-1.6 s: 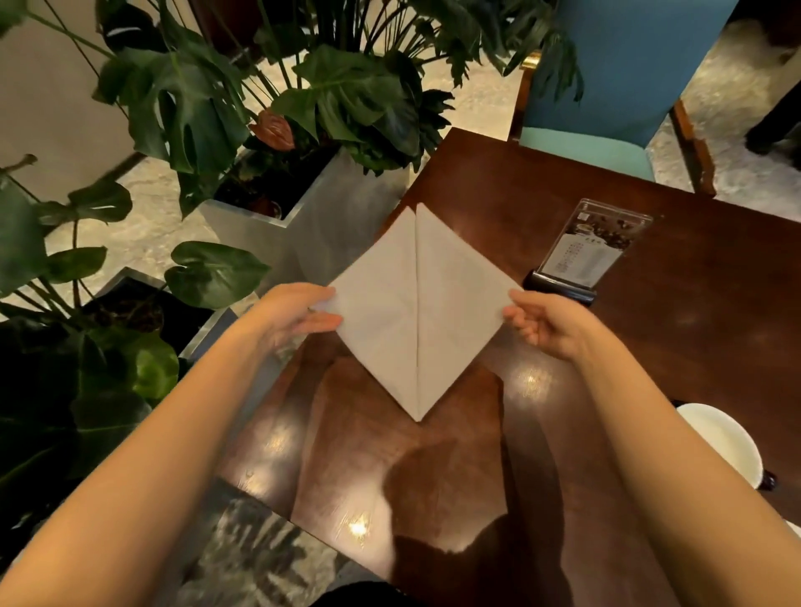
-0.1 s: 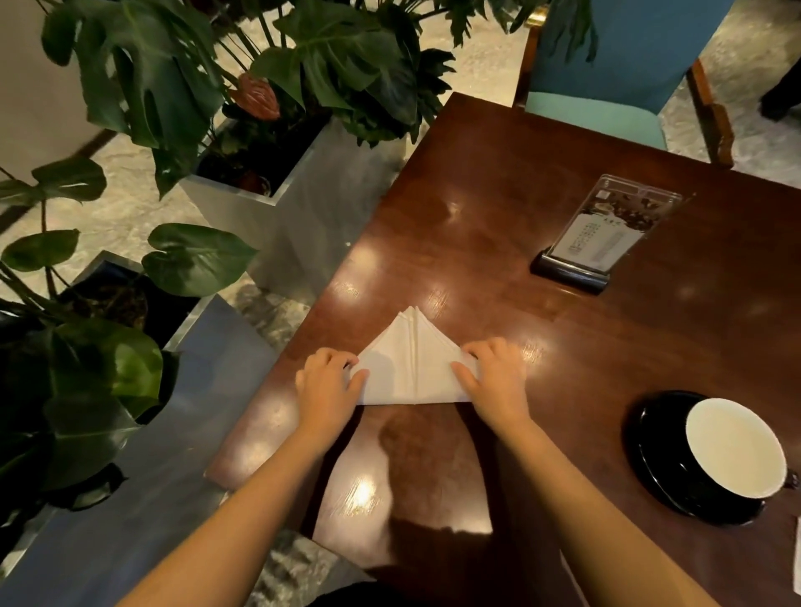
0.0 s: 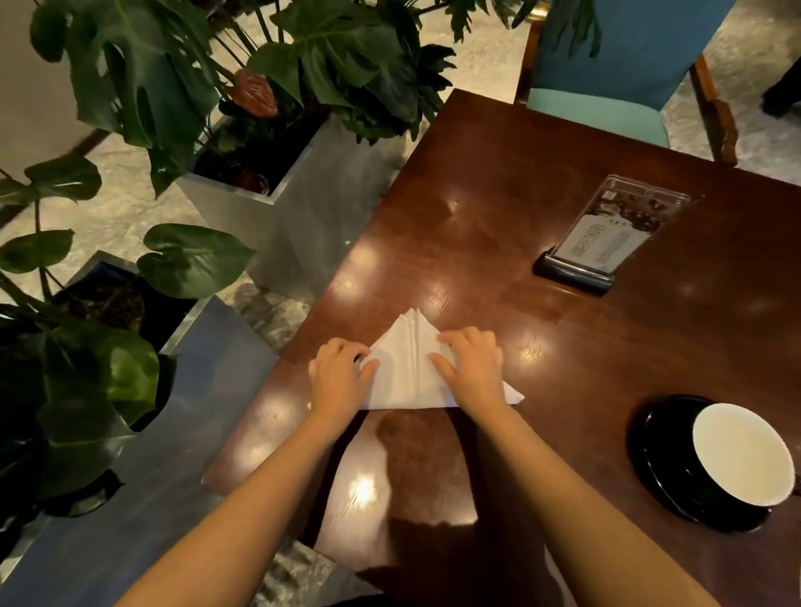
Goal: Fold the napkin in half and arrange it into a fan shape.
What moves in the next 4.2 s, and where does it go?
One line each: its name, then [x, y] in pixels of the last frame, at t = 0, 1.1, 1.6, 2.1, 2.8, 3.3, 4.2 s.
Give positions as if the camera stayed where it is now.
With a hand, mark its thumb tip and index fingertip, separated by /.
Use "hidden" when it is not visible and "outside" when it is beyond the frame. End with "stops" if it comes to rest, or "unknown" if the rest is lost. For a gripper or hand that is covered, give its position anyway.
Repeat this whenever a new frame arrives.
white folded napkin: [412, 368] [413, 373] [412, 372] [410, 372] [410, 368] [423, 361] [440, 366]
left hand: [371, 357]/[367, 352] [397, 328]/[395, 331] [403, 335]/[394, 331] [400, 336]/[396, 320] [402, 338]/[420, 325] [398, 329]/[414, 325] [402, 333]/[408, 332]
right hand: [432, 351]/[439, 340] [410, 315]/[414, 314] [417, 308]/[416, 311] [417, 310]/[418, 312] [413, 349]/[423, 322] [493, 348]/[498, 320] [454, 415]/[467, 381]

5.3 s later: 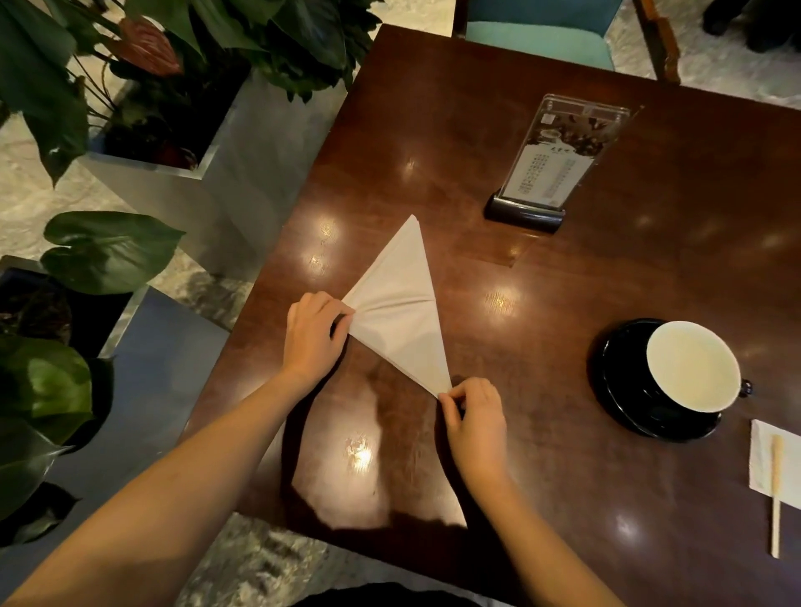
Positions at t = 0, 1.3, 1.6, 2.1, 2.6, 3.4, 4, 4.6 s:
white folded napkin: [403, 307] [398, 284] [402, 280] [398, 284] [400, 288] [404, 291] [408, 295] [420, 265]
left hand: [345, 317]/[348, 318] [354, 328]/[346, 320] [346, 302]/[344, 312] [345, 291]/[344, 309] [349, 296]/[348, 297] [354, 306]/[350, 317] stops
right hand: [445, 393]/[450, 400] [433, 281]/[436, 285] [424, 201]/[422, 210] [427, 217]/[425, 225] [430, 222]/[431, 225] [377, 258]/[393, 229] [420, 207]/[441, 184] [366, 297]/[367, 263]

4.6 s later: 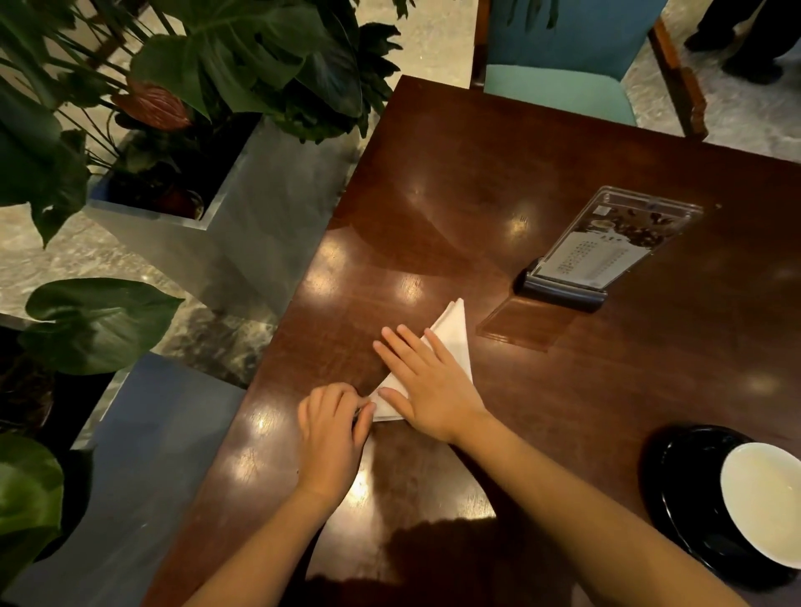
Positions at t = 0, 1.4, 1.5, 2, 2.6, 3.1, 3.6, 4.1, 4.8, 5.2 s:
white folded napkin: [444, 350] [430, 371] [431, 372] [434, 373] [438, 404] [482, 439] [440, 442] [459, 438] [439, 449] [468, 482]
left hand: [371, 405]/[364, 413] [403, 428]/[386, 386] [405, 427]/[386, 391] [394, 408]/[386, 389] [385, 411]/[392, 403] [384, 451]/[389, 456] [385, 453]/[389, 459] [460, 439]/[442, 397] [414, 455]/[402, 434] [432, 484]/[429, 484]
right hand: [383, 386]/[384, 343] [469, 420]/[448, 379] [478, 397]/[458, 371] [471, 391]/[459, 380] [461, 358]/[450, 361] [393, 407]/[392, 378] [486, 415]/[481, 377] [489, 412]/[483, 383] [491, 429]/[483, 402] [515, 457]/[507, 450]

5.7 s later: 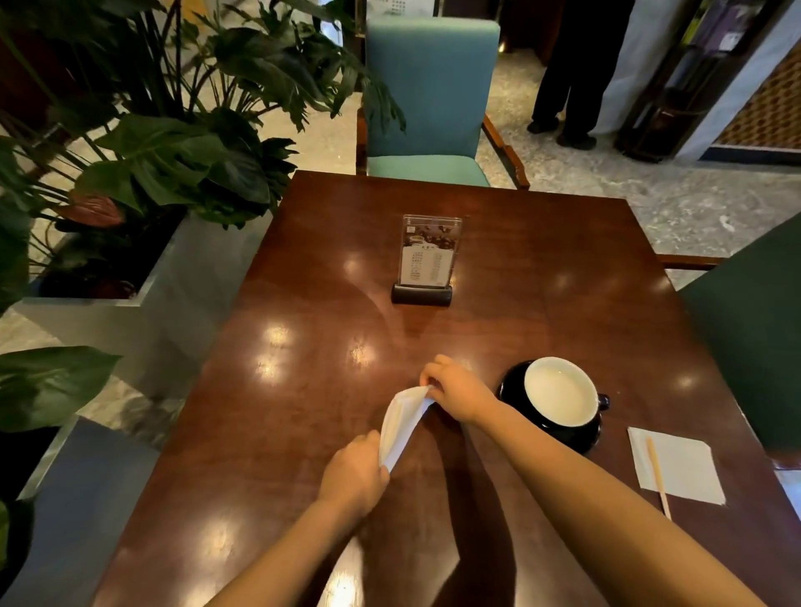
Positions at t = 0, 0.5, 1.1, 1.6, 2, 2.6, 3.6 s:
white folded napkin: [400, 423] [410, 406] [418, 408] [422, 409] stops
left hand: [385, 458]/[378, 447] [412, 440]/[406, 434] [416, 463]/[413, 454] [418, 468]/[411, 463] [430, 472]/[416, 470] [426, 465]/[413, 469] [430, 490]/[419, 488]
right hand: [429, 386]/[424, 387] [422, 362]/[417, 362] [433, 373]/[426, 374] [450, 377]/[445, 368] [454, 372]/[447, 369] [411, 358]/[423, 366] [418, 378]/[435, 384]

